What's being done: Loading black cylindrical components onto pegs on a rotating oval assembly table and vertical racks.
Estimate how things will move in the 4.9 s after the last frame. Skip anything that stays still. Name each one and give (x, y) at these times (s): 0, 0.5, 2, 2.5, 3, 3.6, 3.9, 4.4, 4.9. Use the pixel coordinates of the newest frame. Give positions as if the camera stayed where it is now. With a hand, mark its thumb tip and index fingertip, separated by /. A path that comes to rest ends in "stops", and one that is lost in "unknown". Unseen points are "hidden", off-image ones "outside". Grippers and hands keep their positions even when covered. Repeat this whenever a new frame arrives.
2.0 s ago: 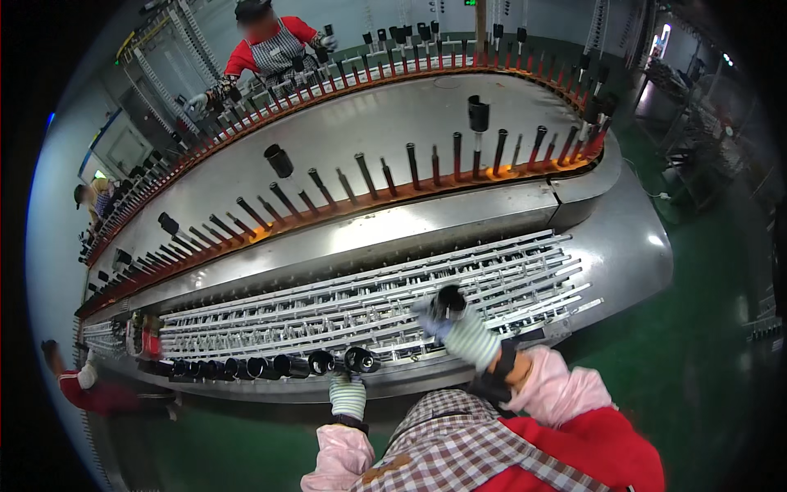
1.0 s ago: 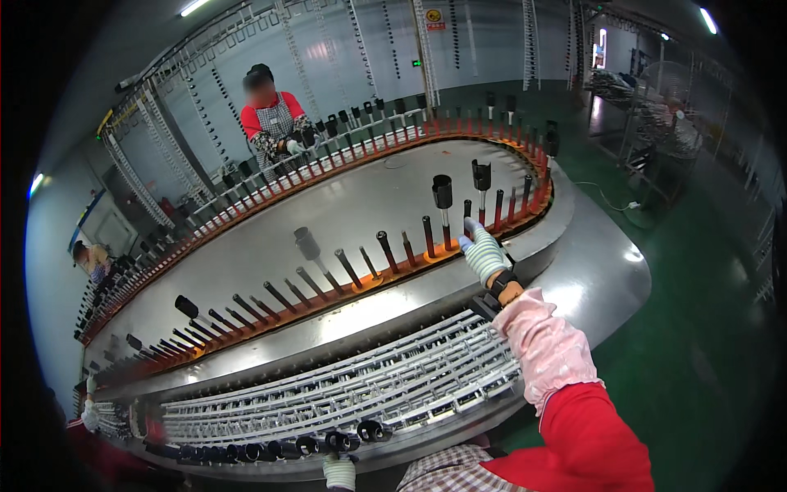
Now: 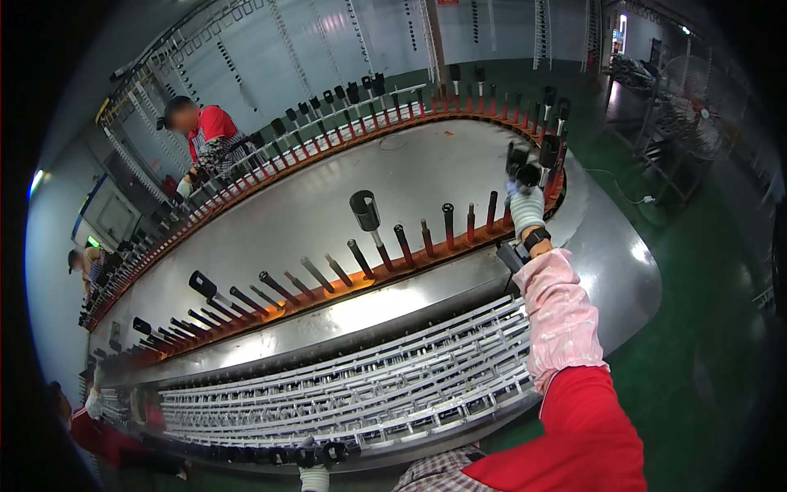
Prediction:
white peg rack: (295, 460) (279, 485) (292, 465) (308, 457) (321, 450) (307, 463) (319, 476) (273, 491) outside
black cylindrical part: (334, 451) (334, 451) (334, 451) (334, 451) (334, 451) (334, 451) (334, 451) (297, 461) (311, 491)
black cylindrical part: (529, 176) (432, 444) (415, 433) (415, 433) (415, 433) (415, 433) (415, 433) (372, 447) (387, 477)
black cylindrical part: (516, 160) (410, 413) (377, 445) (377, 445) (377, 445) (377, 445) (377, 445) (330, 454) (343, 485)
black cylindrical part: hidden hidden (530, 155) (557, 173) (567, 174) (515, 420) (478, 429) (536, 372) (526, 395)
black cylindrical part: hidden hidden hidden (565, 123) (559, 150) (496, 391) (464, 410) (423, 420) (438, 446)
left hand: (319, 454)/(311, 443) (311, 442)/(313, 438) (313, 448)/(315, 446) (310, 445)/(311, 443) (300, 450)/(301, 443) (297, 441)/(301, 441) (311, 435)/(311, 435) (326, 440)/(326, 434) (328, 469)/(314, 464)
right hand: (501, 183)/(506, 187) (428, 386)/(416, 382) (487, 207)/(496, 193) (520, 161)/(522, 157) (542, 176)/(546, 177) (479, 392)/(471, 384) (473, 399)/(464, 404) (498, 402)/(495, 397) (507, 427)/(507, 413)

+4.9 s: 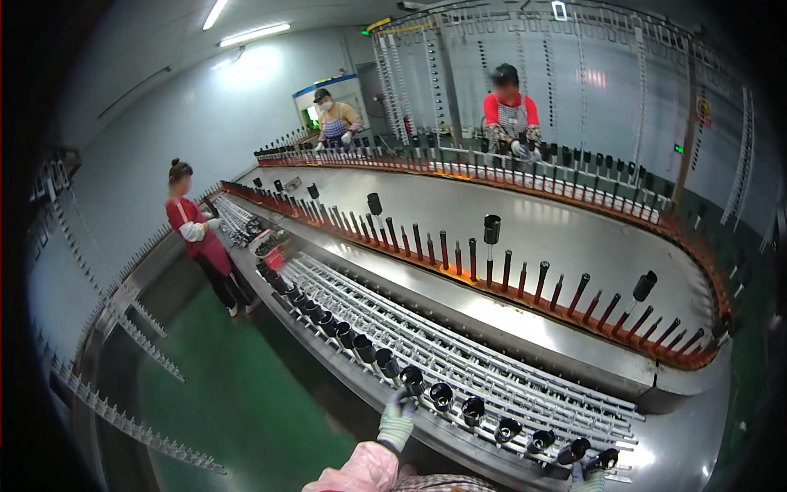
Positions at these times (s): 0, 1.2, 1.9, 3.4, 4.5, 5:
left hand: (417, 402)/(411, 390) (644, 316)/(645, 348) unknown
right hand: (575, 473)/(585, 462) outside unknown

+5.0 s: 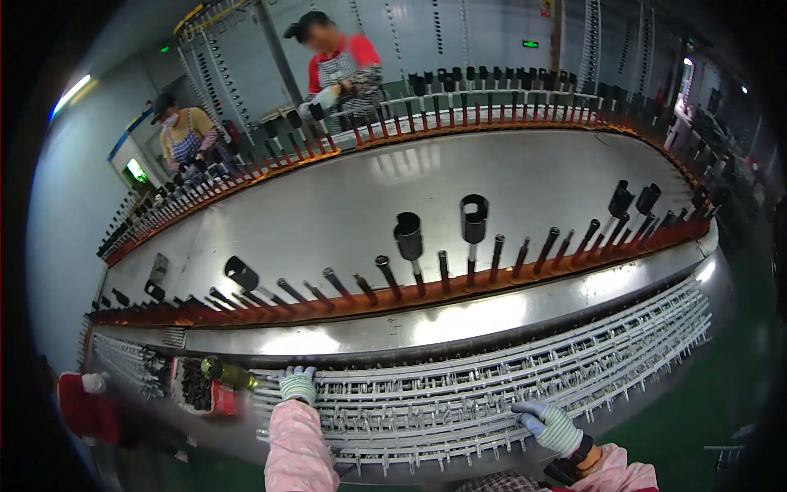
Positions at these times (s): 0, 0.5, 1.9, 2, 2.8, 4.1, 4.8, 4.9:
white peg rack: (492, 430) (496, 416) (454, 443) (458, 439) (497, 445) (466, 441) stops
black cylindrical part: hidden hidden (243, 261) (243, 261) (281, 291) (186, 311) (188, 300) (163, 288)
black cylindrical part: hidden hidden hidden hidden (313, 243) (198, 295) (186, 285) (160, 272)
black cylindrical part: hidden hidden hidden hidden hidden (332, 250) (296, 294) (396, 291)
left hand: (313, 379)/(314, 369) (285, 410)/(284, 399) (268, 415)/(265, 404) (240, 379)/(240, 370) (303, 282)/(302, 267) (207, 297)/(210, 305) (197, 290)/(199, 291) (177, 270)/(181, 275)
right hand: (525, 418)/(518, 408) (547, 381)/(533, 372) (574, 427)/(552, 415) (581, 433)/(566, 419) (570, 419)/(574, 400) (339, 269)/(351, 268) (300, 273)/(305, 268) (393, 272)/(394, 277)

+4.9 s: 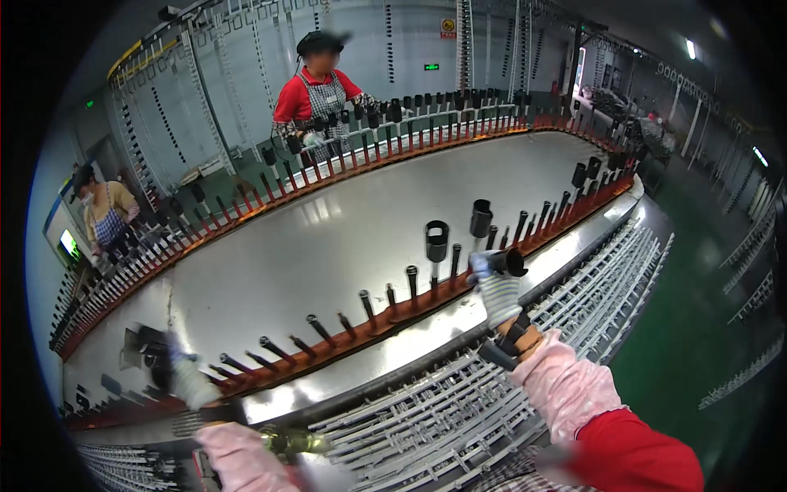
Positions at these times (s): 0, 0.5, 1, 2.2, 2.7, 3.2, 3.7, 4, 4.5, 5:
white peg rack: (612, 355) (612, 355) (612, 355) (612, 355) (612, 355) (612, 355) (612, 355) (612, 355) (612, 355) (622, 334)
black cylindrical part: (157, 367) outside outside (503, 482) stops
black cylindrical part: (145, 344) outside (512, 466) (519, 458) stops
black cylindrical part: (507, 262) (506, 230) (589, 439) (573, 408) stops
black cylindrical part: (481, 218) (480, 203) (573, 421) (547, 431) stops
black cylindrical part: hidden hidden hidden (542, 180) (509, 180) (572, 200) (647, 268) (634, 372) (602, 346) (622, 339)
black cylindrical part: hidden hidden hidden hidden (616, 163) (616, 163) (636, 248) (599, 374) (568, 375) (568, 375)
black cylindrical part: hidden hidden hidden (459, 207) (459, 207) (446, 262) (646, 389) (568, 412) (534, 399) (546, 398)
left hand: (169, 338)/(172, 345) (326, 477)/(322, 463) (510, 455)/(499, 448) (420, 467)/(410, 461) (405, 277)/(381, 271) (428, 254)/(415, 252) (635, 364)/(612, 367) (563, 401)/(556, 395) (547, 396)/(540, 395) (641, 251)/(624, 248)
right hand: (475, 258)/(474, 263) (447, 240)/(441, 246) (553, 420)/(539, 423) (554, 288)/(548, 271) (488, 207)/(484, 201) (555, 201)/(556, 196) (604, 262)/(590, 256) (583, 381)/(574, 379) (572, 365)/(567, 363) (590, 365)/(583, 361)

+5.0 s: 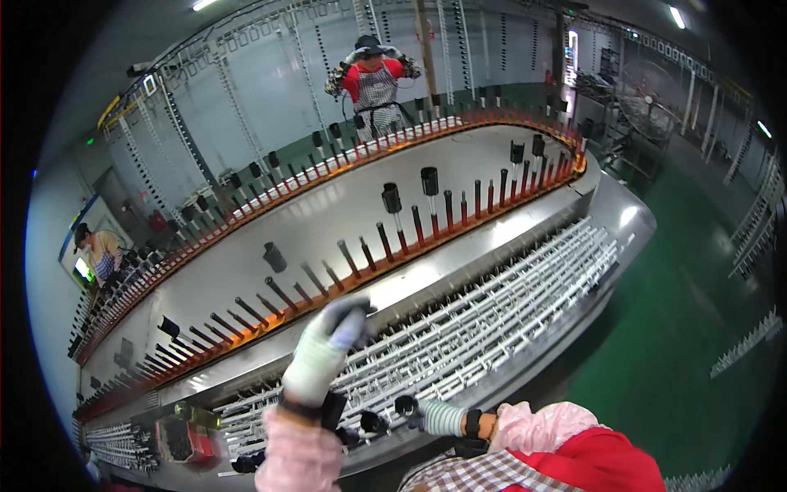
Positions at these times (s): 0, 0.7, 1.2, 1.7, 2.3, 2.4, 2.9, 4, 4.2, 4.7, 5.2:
white peg rack: (449, 395) (496, 370) stops
black cylindrical part: (391, 197) (345, 244) (304, 253) (459, 387) (453, 419) (424, 430) (412, 393) hidden hidden hidden hidden
black cylindrical part: (429, 181) (429, 181) (366, 180) (460, 334) (471, 381) (473, 376) (473, 376) hidden hidden hidden hidden
black cylindrical part: (516, 153) (493, 155) (501, 183) (539, 226) (559, 352) (571, 336) (544, 321) hidden hidden hidden hidden
black cylindrical part: (537, 145) (537, 145) (479, 168) (513, 239) (498, 363) (496, 356) (496, 356) hidden hidden hidden hidden
black cylindrical part: hidden hidden hidden hidden hidden hidden (464, 171) (455, 205) (525, 223) (528, 362) (499, 342)
black cylindrical part: hidden hidden hidden hidden hidden hidden hidden (528, 166) (531, 155) (575, 323) (524, 324)
left hand: (362, 317)/(369, 307) (352, 243)/(348, 246) (311, 234)/(302, 236) (457, 366)/(449, 364) (434, 401)/(438, 391) (427, 403)/(426, 394) (445, 425)/(431, 416) (468, 204)/(458, 207) (519, 227)/(495, 229) (535, 346)/(527, 341) (518, 359)/(502, 351)
right hand: (412, 417)/(406, 410) (471, 199)/(474, 191) (470, 207)/(471, 203) (489, 276)/(473, 273) (497, 368)/(488, 364) (502, 366)/(494, 359) (492, 360)/(489, 352) (525, 182)/(523, 180) (521, 175)/(516, 174) (559, 332)/(547, 322) (534, 336)/(523, 325)

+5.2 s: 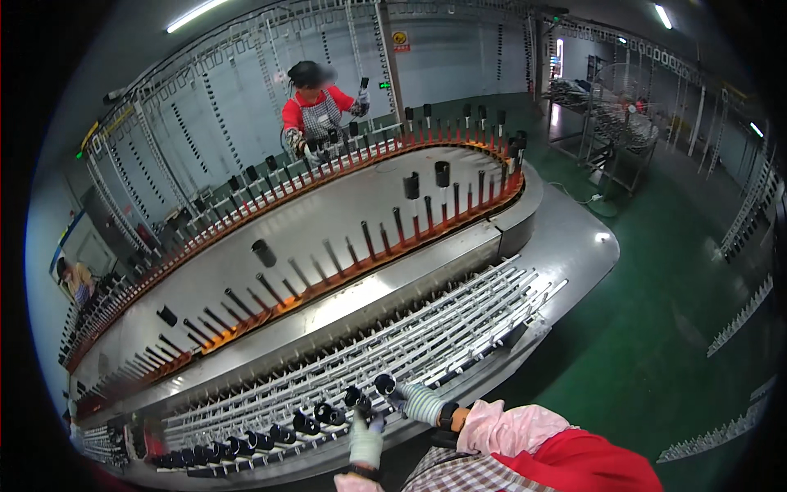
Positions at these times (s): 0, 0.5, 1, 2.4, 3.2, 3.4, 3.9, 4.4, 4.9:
white peg rack: (363, 412) (398, 391) hidden (393, 401) (398, 413) (399, 413) (405, 413) (398, 412) (393, 404)
black cylindrical part: (441, 173) (441, 173) (365, 189) (412, 375) (408, 383) stops
black cylindrical part: hidden (512, 135) (512, 135) (456, 356) stops
black cylindrical part: hidden hidden hidden hidden (488, 165) (494, 174) (422, 206) (500, 296) (502, 349)
black cylindrical part: hidden hidden hidden hidden (482, 147) (482, 147) (431, 174) (483, 262) (463, 350)
left hand: (380, 418)/(367, 407) (436, 271)/(434, 264) (372, 205)/(369, 210) (419, 381)/(416, 383) (421, 400)/(416, 402) (420, 401)/(415, 402) (426, 400)/(421, 398) (423, 397)/(419, 395) (421, 391)/(418, 389)
right hand: (395, 401)/(388, 387) (419, 400)/(399, 383) (508, 220)/(507, 207) (444, 379)/(434, 368) (487, 184)/(489, 181) (468, 181)/(470, 180) (418, 210)/(419, 207) (470, 291)/(458, 289) (481, 352)/(474, 345)

